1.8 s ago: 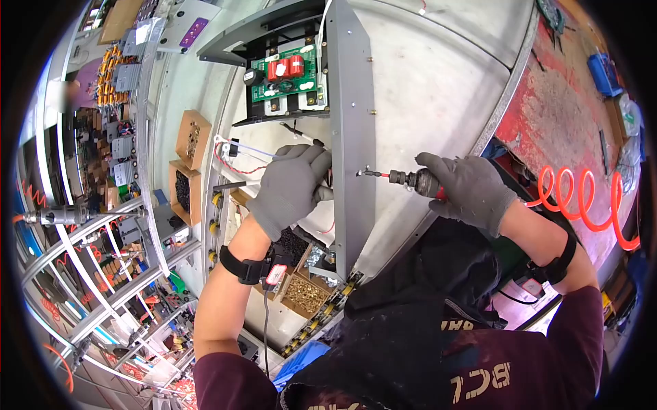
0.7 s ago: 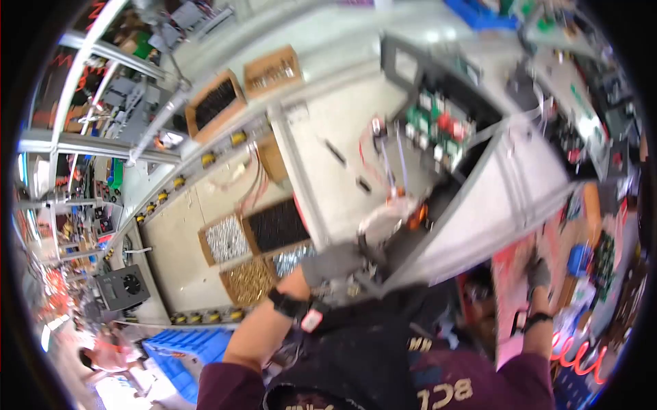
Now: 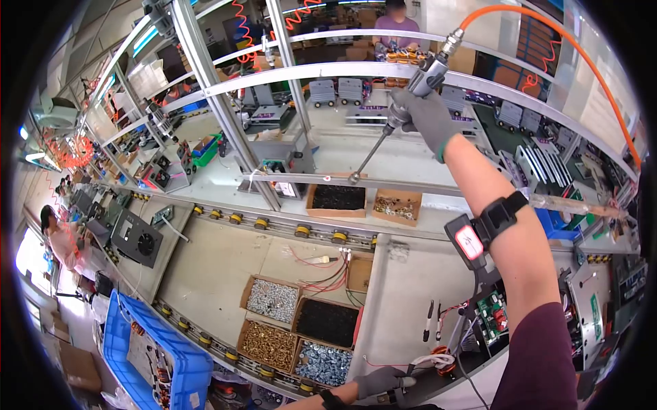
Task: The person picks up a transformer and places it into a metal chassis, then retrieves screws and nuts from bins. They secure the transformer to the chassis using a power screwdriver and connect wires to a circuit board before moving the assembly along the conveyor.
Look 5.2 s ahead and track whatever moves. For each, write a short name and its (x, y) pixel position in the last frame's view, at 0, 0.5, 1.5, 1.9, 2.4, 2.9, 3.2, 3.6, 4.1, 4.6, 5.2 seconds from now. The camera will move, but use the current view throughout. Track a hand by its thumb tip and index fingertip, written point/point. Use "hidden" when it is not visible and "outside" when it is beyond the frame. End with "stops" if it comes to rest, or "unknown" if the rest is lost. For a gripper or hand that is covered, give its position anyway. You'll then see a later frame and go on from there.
gray metal chassis: (477, 338) (475, 345) (474, 349) (473, 351) (471, 361) (482, 354) (481, 352) (477, 351) (473, 350) (447, 336) (461, 319)
silver long-shaft pneumatic driver: (416, 92) (589, 268) (503, 344) (500, 347) (505, 360) (558, 303) (527, 101) (482, 95) (434, 192) stops
left hand: (414, 381)/(409, 383) (416, 372)/(413, 379) (410, 367)/(409, 379) (409, 368)/(408, 378) (410, 368)/(406, 381) (407, 385)/(411, 384) (407, 387)/(406, 382) (405, 385)/(405, 381) (409, 375)/(398, 381) (361, 363)/(364, 357) (352, 391)/(365, 382)
right hand: (396, 94)/(397, 100) (617, 237)/(609, 208) (520, 321)/(517, 327) (517, 325)/(516, 333) (524, 338)/(520, 343) (578, 271)/(569, 260) (513, 72)/(517, 71) (472, 96)/(494, 80) (507, 254)/(509, 250) (500, 395)/(506, 389) (485, 385)/(483, 386)

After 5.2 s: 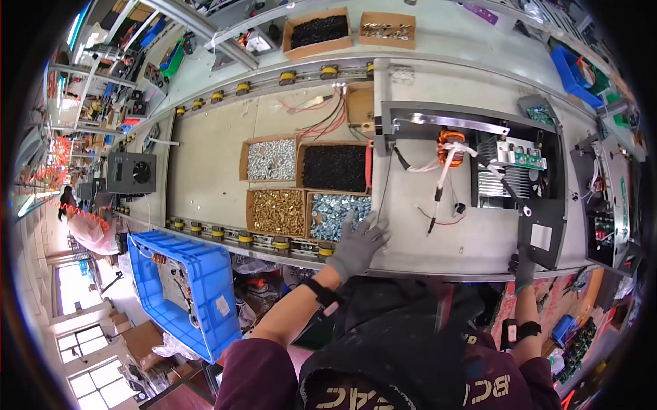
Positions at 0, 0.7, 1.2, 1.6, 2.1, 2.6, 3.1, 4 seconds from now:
red pneumatic screwdriver: hidden hidden hidden hidden (523, 313) (518, 323) (592, 329) (590, 166)
left hand: (374, 248)/(387, 233) (297, 216)/(286, 210) (284, 224)/(285, 218) (319, 229)/(317, 224) (323, 226)/(321, 224) (368, 179)/(377, 178) (412, 128)/(417, 119) (494, 167)/(495, 167)
right hand: (521, 246)/(519, 248) (527, 281)/(524, 281) (533, 299)/(540, 300) (528, 309)/(537, 307) (531, 312)/(523, 315) (522, 344)/(516, 345) (602, 324)/(610, 315) (602, 163)/(595, 140)

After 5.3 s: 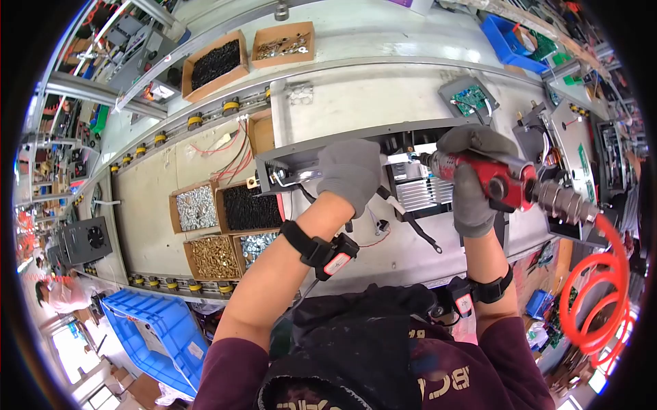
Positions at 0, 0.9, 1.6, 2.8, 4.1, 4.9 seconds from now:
red pneumatic screwdriver: (483, 174) (458, 137) (463, 132) (464, 133) (514, 221) (548, 278)
flat silver bus bar: (354, 166) (349, 172) (351, 172) (351, 170) (337, 177) (337, 177)
left hand: (379, 158)/(368, 162) (373, 161)/(364, 164) (369, 162)/(363, 164) (378, 162)/(360, 162) (362, 169)/(375, 174) (391, 186)/(404, 199)
right hand: (453, 161)/(480, 135) (417, 130)/(426, 120) (419, 126)/(432, 113) (423, 124)/(435, 118) (507, 206)/(523, 160) (553, 289)/(565, 221)

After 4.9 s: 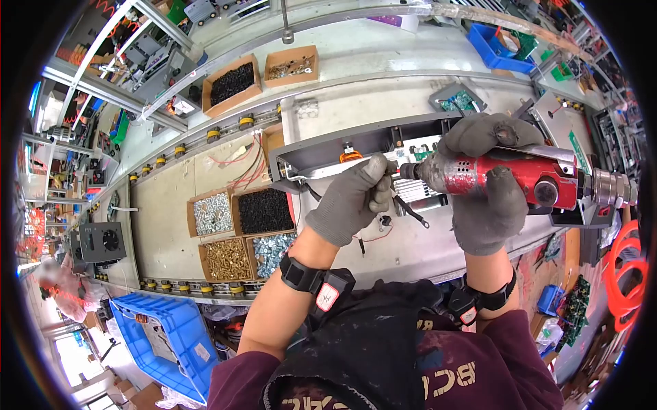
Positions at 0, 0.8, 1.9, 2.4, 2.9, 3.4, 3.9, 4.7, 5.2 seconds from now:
red pneumatic screwdriver: (498, 174) (505, 178) (488, 122) (478, 122) (475, 129) (503, 147) (508, 163) (570, 195) (527, 175)
white lead with black sleeve: (408, 209) (399, 213) (403, 166) (418, 175) (415, 180) (403, 184) stops
white lead with black sleeve: (361, 244) (361, 244) (361, 244) (361, 244) (361, 244) (361, 244) (361, 244) (374, 234) (414, 208)
left hand: (374, 156)/(389, 171) (396, 213)/(399, 181) (398, 159)/(389, 158) (407, 188)/(406, 179) (405, 180)/(406, 168) (393, 148)/(404, 155) (394, 149)/(398, 168) (370, 243)/(377, 239) (395, 206)/(405, 192)
right hand: (503, 177)/(498, 128) (520, 154)/(509, 146) (483, 115)/(479, 95) (453, 123)/(455, 100) (450, 132)/(450, 109) (516, 146)/(509, 102) (509, 164)/(506, 120) (592, 193)/(581, 156) (550, 151)/(535, 144)

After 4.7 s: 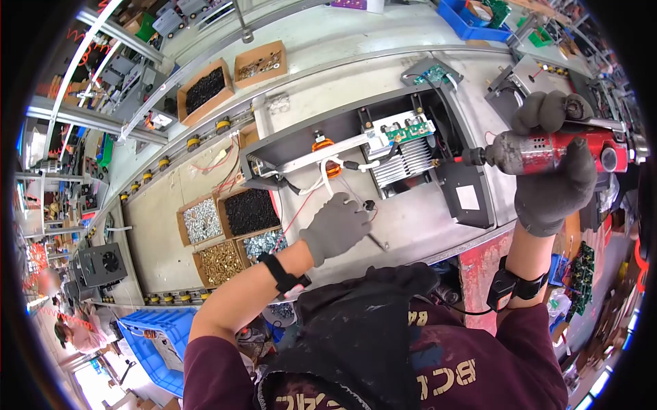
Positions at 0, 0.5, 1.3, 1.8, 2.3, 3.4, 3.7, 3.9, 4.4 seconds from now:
red pneumatic screwdriver: (554, 152) (506, 138) (479, 70) (458, 59) (476, 95) (526, 184) (486, 168) (440, 143) (392, 138)
white lead with black sleeve: (354, 220) (385, 188) (407, 136) (400, 118) (411, 137) (369, 160) stops
left hand: (352, 229)/(359, 225) (367, 188)/(374, 172) (376, 140)/(393, 121) (381, 123)/(390, 107) (392, 154)/(400, 136) (255, 230)/(252, 224) (248, 215)/(248, 211) (278, 218)/(276, 215) (259, 153)/(261, 152)
right hand: (580, 146)/(561, 106) (529, 110)/(511, 104) (472, 53)/(458, 60) (451, 47)/(441, 48) (448, 99)/(453, 73) (540, 173)/(536, 141) (500, 154)/(493, 122) (456, 131)/(446, 98) (388, 115)/(407, 88)

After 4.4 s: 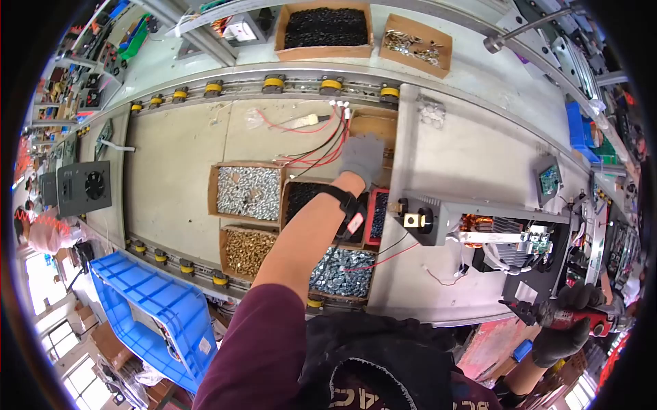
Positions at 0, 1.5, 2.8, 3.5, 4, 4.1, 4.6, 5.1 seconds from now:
red pneumatic screwdriver: (573, 318) (531, 404) (557, 353) (566, 291) (557, 281) (556, 282) (555, 275) (546, 271)
thin red wire: (395, 254) (395, 254) (426, 260) (456, 248) (455, 247) (455, 249) (457, 251) (467, 265)
left hand: (372, 152)/(372, 150) (457, 329)/(445, 336) (417, 258)/(413, 247) (438, 261)/(434, 267) (436, 260)/(434, 266) (437, 263)/(436, 269) (438, 266)/(438, 273) (455, 291)/(453, 288)
right hand: (587, 321)/(594, 290) outside/(549, 381) (553, 363)/(567, 336) (573, 287)/(585, 259) (553, 276)/(565, 248) (552, 276)/(565, 249) (548, 268)/(561, 241) (526, 251)/(547, 233)

